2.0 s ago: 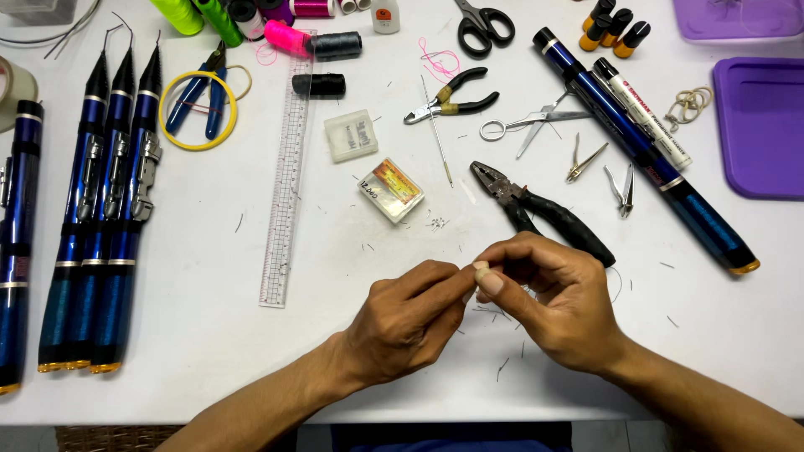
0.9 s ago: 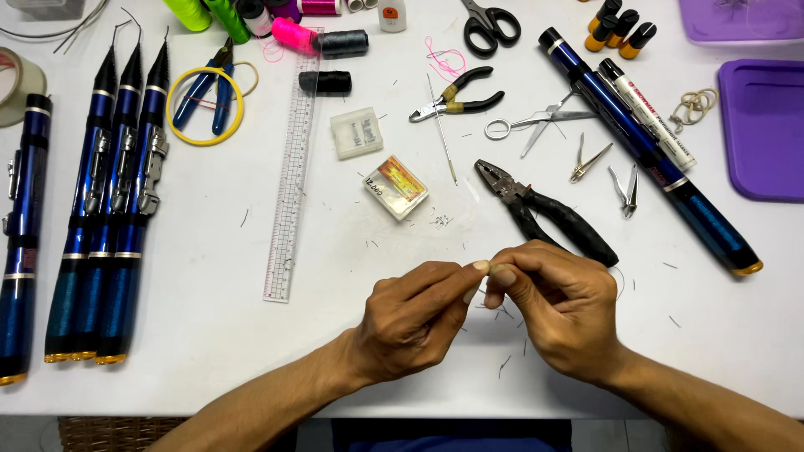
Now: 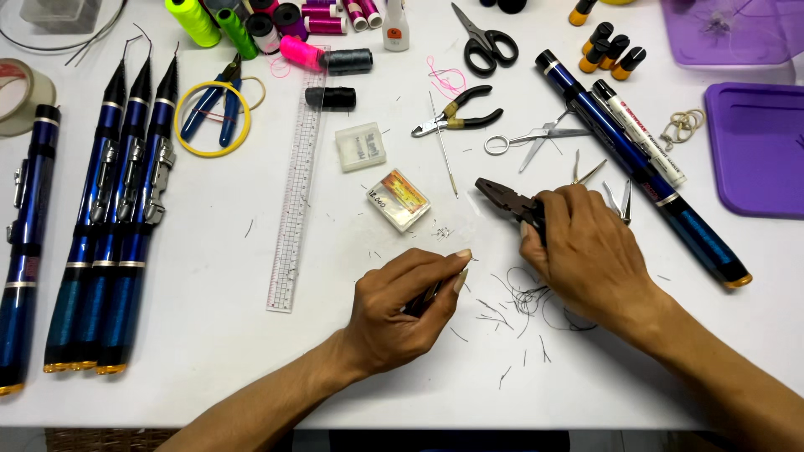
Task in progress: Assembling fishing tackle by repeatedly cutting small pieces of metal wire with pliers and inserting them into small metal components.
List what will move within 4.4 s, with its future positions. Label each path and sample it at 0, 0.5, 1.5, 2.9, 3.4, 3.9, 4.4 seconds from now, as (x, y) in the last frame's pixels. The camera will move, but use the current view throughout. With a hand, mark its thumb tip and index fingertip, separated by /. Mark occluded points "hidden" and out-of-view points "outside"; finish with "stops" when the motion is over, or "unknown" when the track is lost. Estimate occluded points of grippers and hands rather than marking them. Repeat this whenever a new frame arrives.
large black-handled pliers: (530, 213) (547, 276) (533, 295) (534, 319) (534, 317) (532, 307) (539, 304)
black and gold striped pencil: (425, 298) (418, 298) (413, 318) (412, 255) hidden hidden hidden
left hand: (457, 277)/(465, 258) (452, 279)/(459, 259) (455, 286)/(462, 269) (446, 289)/(466, 289) (447, 293)/(466, 289) (451, 285)/(456, 282) (450, 287)/(453, 281)
right hand: (525, 228)/(548, 209) (526, 299)/(573, 299) (516, 319)/(566, 324) (517, 343)/(560, 352) (514, 333)/(563, 338) (510, 323)/(563, 330) (515, 315)/(563, 325)

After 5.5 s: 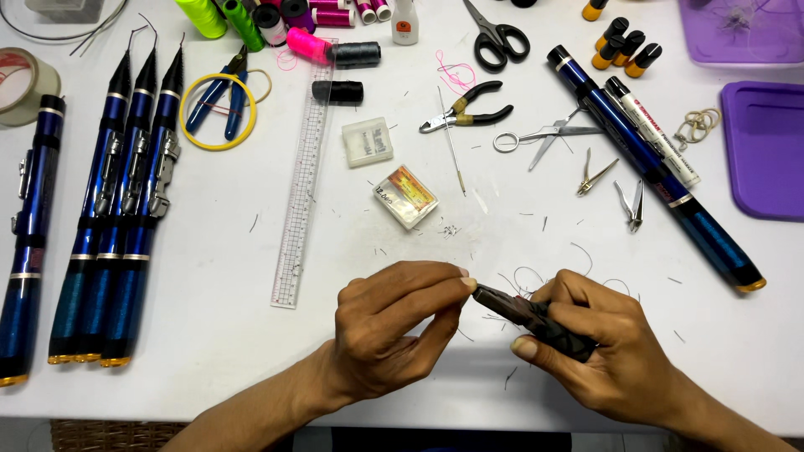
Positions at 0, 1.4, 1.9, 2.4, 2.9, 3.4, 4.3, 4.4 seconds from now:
large black-handled pliers: (536, 320) (554, 307) (547, 280) (500, 293) (460, 355) (473, 339) (513, 274) (518, 273)
clear plastic ruler: (303, 173) (303, 173) (303, 173) (271, 160) (383, 215) (402, 187) (314, 152) (314, 152)
left hand: (455, 287)/(470, 285) (442, 268)/(455, 265) (365, 203)/(349, 181) (311, 187)/(303, 150) (388, 274)/(440, 219) (417, 262)/(397, 194) (395, 210)/(392, 197) (434, 243)/(429, 222)
right hand: (517, 344)/(551, 350) (570, 314)/(542, 310) (554, 287)/(539, 277) (496, 305)/(495, 292) (457, 368)/(454, 346) (452, 352)/(457, 327) (497, 298)/(556, 308) (499, 295)/(564, 310)

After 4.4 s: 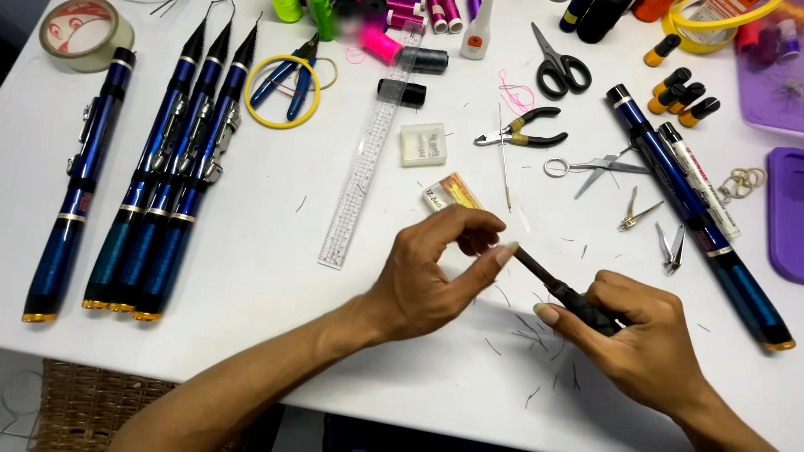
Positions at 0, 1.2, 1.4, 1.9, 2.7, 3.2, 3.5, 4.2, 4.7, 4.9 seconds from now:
large black-handled pliers: (565, 294) (557, 318) (556, 328) (552, 340) (592, 275) (583, 268) (579, 257) (570, 244) (579, 248) (579, 248)
black and gold striped pencil: (479, 290) (479, 290) (479, 290) (479, 290) (479, 290) (479, 290) (497, 285) (499, 290) (492, 287) (492, 286)
left hand: (504, 249)/(499, 229) (499, 293)/(502, 284) (493, 316)/(497, 302) (488, 325)/(495, 312) (471, 223)/(476, 237) (484, 236)/(481, 228) (480, 309)/(468, 287) (470, 297)/(474, 292) stops
right hand: (543, 313)/(608, 337) (534, 335)/(577, 346) (531, 336)/(566, 340) (530, 344)/(575, 351) (572, 293)/(616, 318) (569, 288)/(605, 295) (575, 285)/(593, 264) (567, 269)/(555, 245) (545, 268)/(530, 230) (546, 270)/(527, 240)

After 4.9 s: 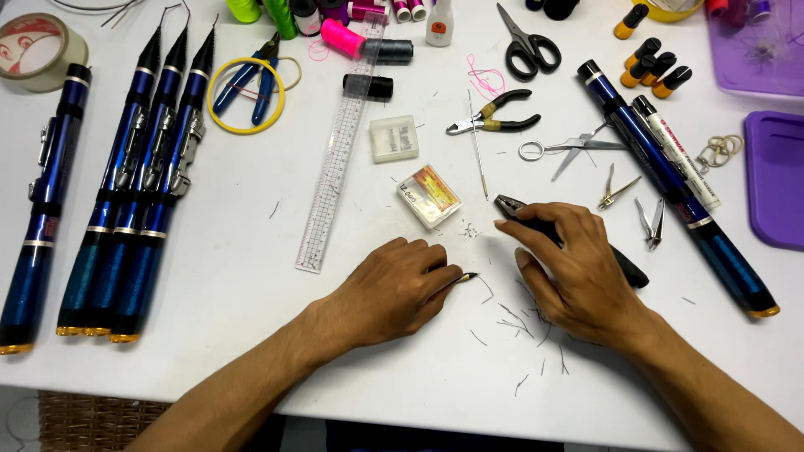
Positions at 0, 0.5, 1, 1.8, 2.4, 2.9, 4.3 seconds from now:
black and gold striped pencil: (464, 277) (462, 277) (461, 277) (402, 206) (403, 195) (386, 181) (375, 174)
left hand: (447, 285)/(452, 277) (447, 285)/(451, 276) (448, 284)/(451, 275) (411, 216)/(410, 200) (436, 209)/(415, 175) (412, 173)/(405, 171) (397, 156)/(402, 184)
right hand: (523, 255)/(501, 226) (526, 253)/(516, 223) (519, 263)/(505, 236) (487, 239)/(479, 209) (457, 209)/(447, 175) (436, 201)/(448, 179) (433, 185)/(454, 144)

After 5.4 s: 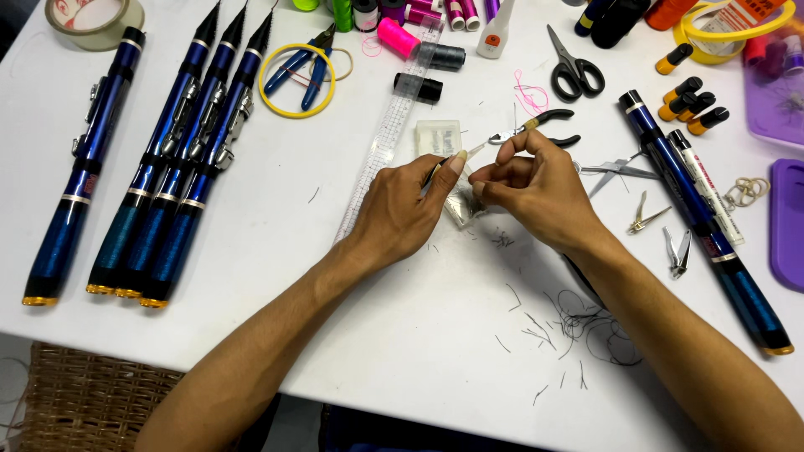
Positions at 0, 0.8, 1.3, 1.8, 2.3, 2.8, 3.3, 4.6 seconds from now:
left hand: (457, 159)/(450, 186) (487, 194)/(461, 165) (472, 176)/(456, 166) (458, 155)/(454, 171) (451, 156)/(449, 175) (452, 155)/(449, 178) (450, 154)/(445, 181) (473, 178)/(456, 171)
right hand: (473, 192)/(492, 161) (525, 204)/(535, 185) (496, 209)/(504, 194) (462, 198)/(467, 183) (471, 198)/(475, 177) (467, 200)/(467, 185) (470, 196)/(487, 169) (511, 213)/(507, 183)

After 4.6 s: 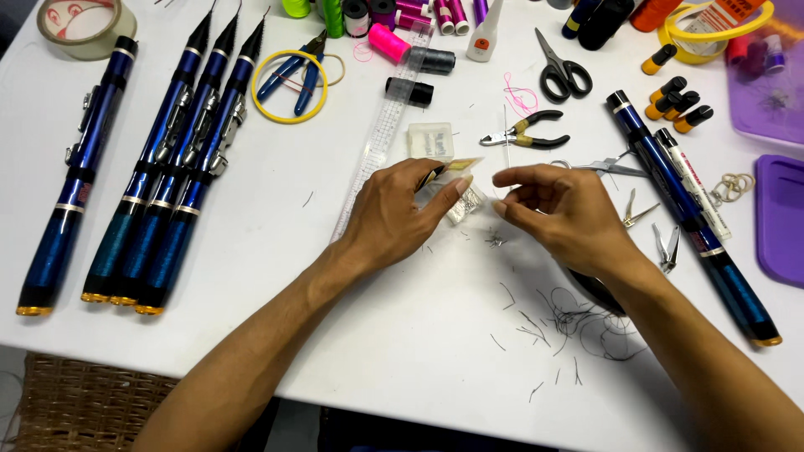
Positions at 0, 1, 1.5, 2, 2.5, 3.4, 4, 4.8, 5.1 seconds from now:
black and gold striped pencil: (432, 176) (531, 252) (527, 268) hidden hidden (480, 309) (482, 311) hidden hidden
left hand: (464, 179)/(448, 172) (535, 255)/(540, 243) (530, 274)/(542, 254) (529, 274)/(551, 257) (528, 276)/(550, 260) (531, 275)/(548, 258) (532, 273)/(551, 252) (530, 300)/(560, 289) (534, 294)/(560, 283)
right hand: (502, 212)/(498, 183) (564, 263)/(560, 247) (553, 268)/(553, 248) (553, 268)/(554, 251) (554, 268)/(555, 252) (590, 266)/(571, 252) (573, 279)/(556, 256) (559, 292)/(548, 278) (560, 290)/(549, 279)

